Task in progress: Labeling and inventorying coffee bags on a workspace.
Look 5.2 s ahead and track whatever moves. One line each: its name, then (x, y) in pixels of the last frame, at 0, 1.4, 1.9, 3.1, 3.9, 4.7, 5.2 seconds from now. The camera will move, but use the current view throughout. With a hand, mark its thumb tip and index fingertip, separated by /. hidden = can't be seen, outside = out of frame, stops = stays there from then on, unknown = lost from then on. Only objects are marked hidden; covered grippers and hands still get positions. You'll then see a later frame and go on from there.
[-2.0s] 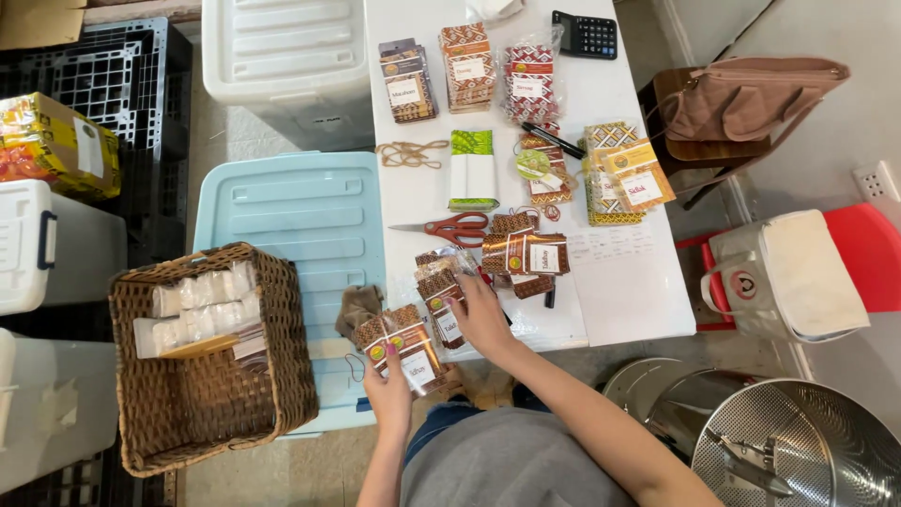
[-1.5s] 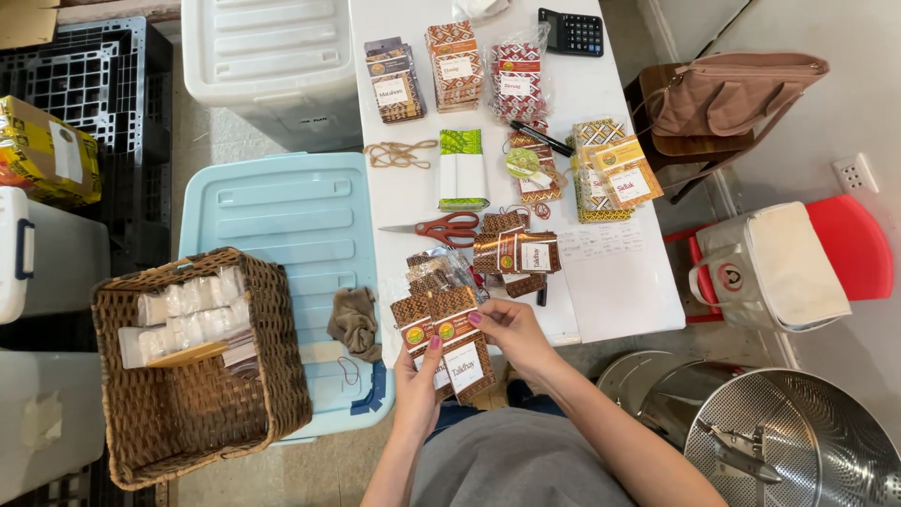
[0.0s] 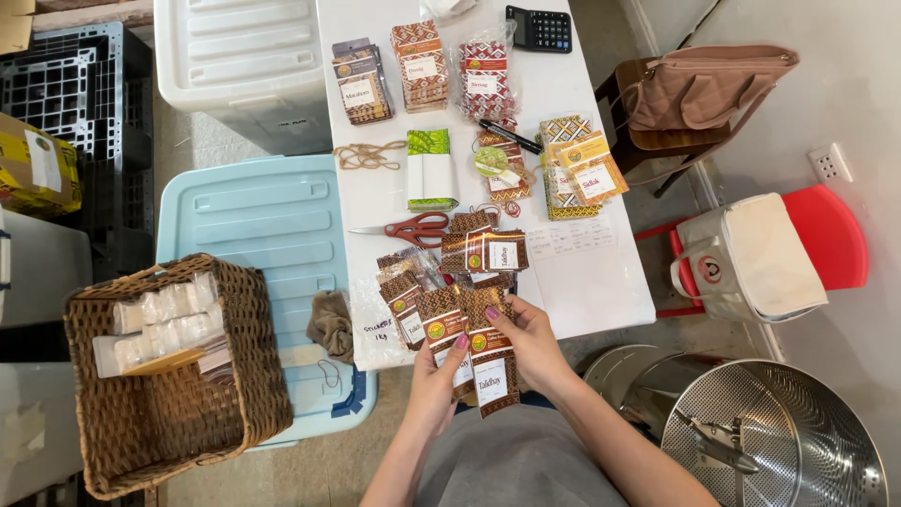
bunch of brown Talahay labels: (467, 345) (500, 344) (500, 344) (506, 347) (491, 339) (486, 341) (484, 325)
left hand: (465, 340)/(466, 324) (484, 348)/(495, 324) (479, 345)/(478, 340) (496, 360)/(477, 330) (467, 336)/(476, 328) (470, 333)/(479, 333) (463, 306)/(477, 309)
right hand: (487, 311)/(482, 304) (506, 310)/(502, 299) (506, 310)/(504, 303) (516, 310)/(510, 298) (498, 301)/(500, 301) (500, 304)/(494, 302) (486, 281)/(479, 285)

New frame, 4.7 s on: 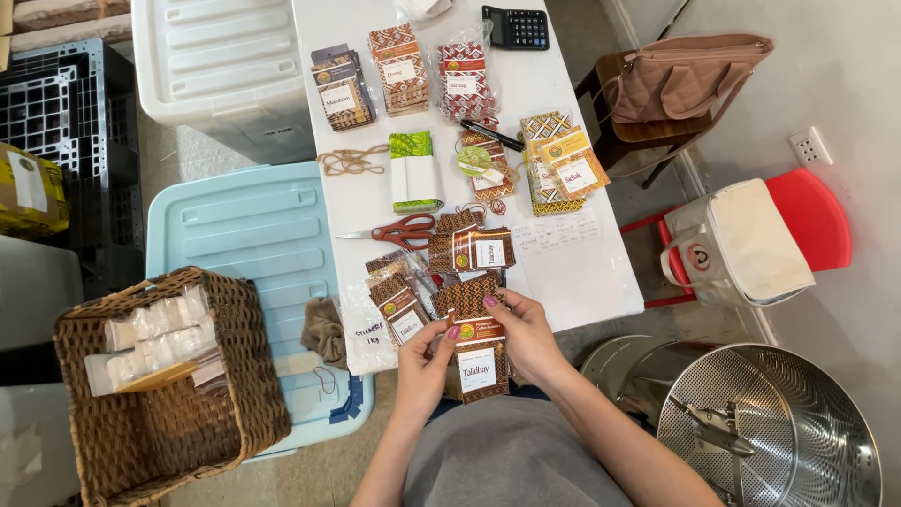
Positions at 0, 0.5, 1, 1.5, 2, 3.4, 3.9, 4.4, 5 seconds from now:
bunch of brown Talahay labels: (473, 338) (469, 322) (469, 317) (466, 317) (469, 314) (470, 328) (455, 333) (461, 333) (464, 341)
left hand: (456, 331)/(465, 330) (448, 304)/(461, 307) (451, 305)/(460, 306) (454, 305)/(449, 303) (439, 319)/(430, 306) (427, 324)/(429, 316) (431, 326)/(439, 328) stops
right hand: (485, 300)/(479, 299) (469, 278)/(463, 283) (473, 284)/(483, 272) (463, 293)/(461, 291) (472, 285)/(472, 285) (478, 303)/(475, 301) (472, 331)/(471, 323) (475, 332)/(468, 329) (487, 343)/(480, 335)

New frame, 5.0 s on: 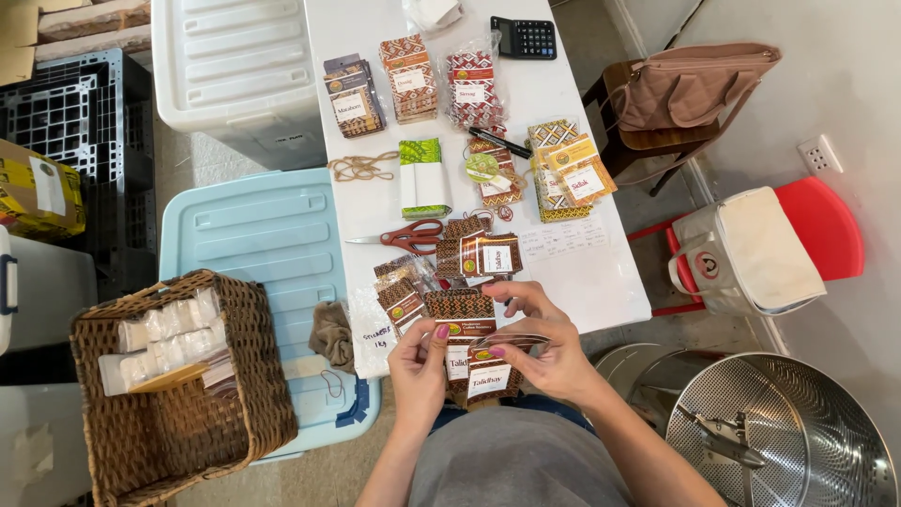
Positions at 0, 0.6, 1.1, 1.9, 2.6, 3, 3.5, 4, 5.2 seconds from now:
bunch of brown Talahay labels: (470, 345) (473, 337) (490, 335) (491, 338) (466, 324) (472, 320) (467, 327) (464, 341) (482, 343)
left hand: (444, 328)/(450, 331) (449, 325)/(454, 327) (448, 324)/(454, 327) (455, 323)/(444, 309) (439, 329)/(441, 331) (448, 330)/(450, 332) (440, 330)/(443, 327) (440, 336)/(438, 333) (454, 326)/(473, 325)
right hand: (493, 346)/(486, 338) (484, 336)/(483, 324) (510, 310)/(529, 278) (494, 311)/(504, 294) (484, 327)/(487, 327) (487, 324)/(493, 323) (487, 339)/(494, 343) (489, 357)/(489, 360) (507, 322)/(514, 283)

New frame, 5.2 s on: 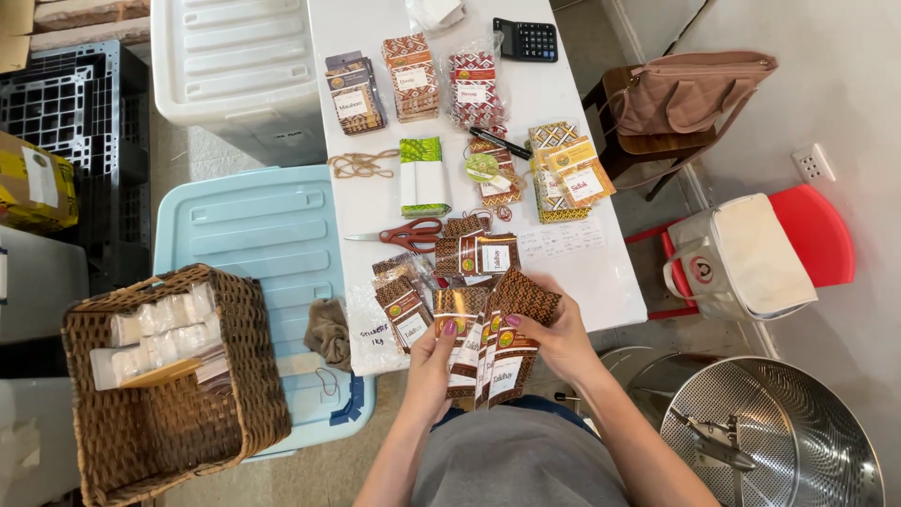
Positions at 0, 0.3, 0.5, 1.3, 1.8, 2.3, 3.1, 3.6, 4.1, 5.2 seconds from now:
bunch of brown Talahay labels: (481, 341) (465, 328) (458, 333) (477, 338) (467, 332) (460, 324) (468, 329) (479, 335) (457, 312) (452, 324)
left hand: (453, 324)/(473, 323) (441, 330)/(455, 332) (437, 335)/(439, 360) (469, 342)/(471, 315) (449, 321)/(458, 312) (451, 321)/(453, 313) (466, 328)/(467, 321) (453, 329)/(463, 311) (440, 318)/(447, 330) (437, 321)/(449, 310)
right hand: (507, 320)/(515, 282) (499, 337)/(495, 335) (501, 344)/(500, 347) (493, 320)/(488, 299) (493, 326)/(498, 287) (485, 333)/(471, 312) (482, 326)/(486, 326) (504, 320)/(526, 299) (493, 330)/(486, 324) (484, 347)/(472, 344)

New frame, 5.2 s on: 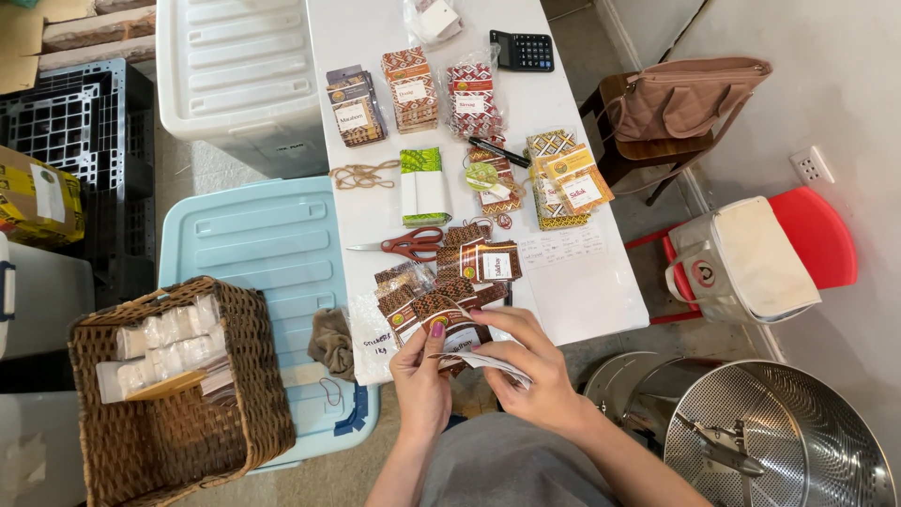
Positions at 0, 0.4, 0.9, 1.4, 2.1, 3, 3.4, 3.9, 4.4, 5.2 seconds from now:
bunch of brown Talahay labels: (453, 331) (473, 338) (454, 329) (458, 329) (437, 371) (473, 370) (477, 378) (434, 388) (411, 395) (406, 384)
small stack of brown Talahay labels: hidden hidden hidden hidden (506, 324) (515, 313) (509, 308) (474, 319) (409, 325) (408, 330)
left hand: (439, 328)/(450, 317) (434, 328)/(444, 340) (427, 330)/(445, 319) (431, 324)/(450, 320) (427, 335)/(445, 331) (479, 343)/(479, 320) (490, 365)/(492, 343) (420, 369)/(411, 342) (402, 372)/(401, 349) (402, 355)/(406, 371)
right hand: (485, 353)/(473, 351) (485, 331)/(499, 291) (475, 342)/(472, 337) (473, 338)/(470, 328) (503, 323)/(505, 318) (507, 319)/(506, 307) (495, 319)/(498, 303) (475, 333)/(467, 319) (414, 328)/(413, 313) (417, 312)/(414, 289)

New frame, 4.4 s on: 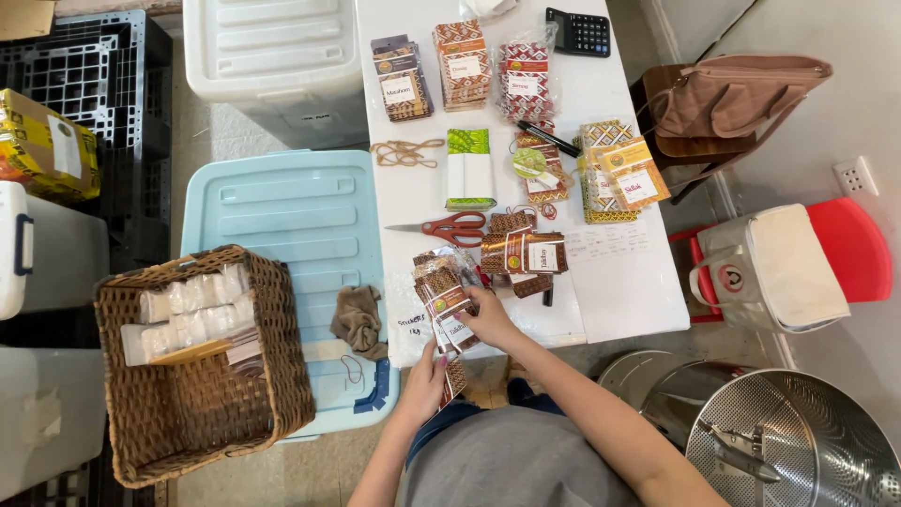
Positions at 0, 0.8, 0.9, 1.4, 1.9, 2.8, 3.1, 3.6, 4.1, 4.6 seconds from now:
bunch of brown Talahay labels: (450, 380) (441, 368) (443, 364) (443, 365) (441, 367) (409, 376) (404, 367) (439, 327) (435, 295) (444, 293)
brown patterned Talahay label stack: (524, 253) (524, 253) (524, 253) (523, 248) (455, 314) (453, 316) hidden hidden hidden hidden
brown patterned Talahay label: (529, 283) (529, 283) (529, 283) (529, 283) (529, 283) (482, 279) (452, 314) (446, 298) hidden hidden
slim black pen: (548, 293) (548, 293) (548, 293) (548, 293) (548, 293) (548, 293) (548, 293) (548, 293) (548, 293) (608, 237)
left hand: (443, 357)/(441, 333) (438, 339)/(441, 355) (438, 341)/(440, 356) (436, 342)/(437, 358) (438, 345)/(444, 354) (392, 341)/(424, 340) (399, 344)/(412, 328) (451, 319)/(432, 308) (462, 299)/(400, 297) (471, 293)/(413, 299)
right hand: (454, 313)/(453, 297) (465, 298)/(462, 274) (517, 270)/(506, 253) (561, 244)/(557, 230) (478, 337)/(487, 327) (514, 300)/(510, 296) (480, 326)/(480, 326) (452, 341)/(449, 328) (520, 299)/(522, 298) (549, 262)/(549, 248)

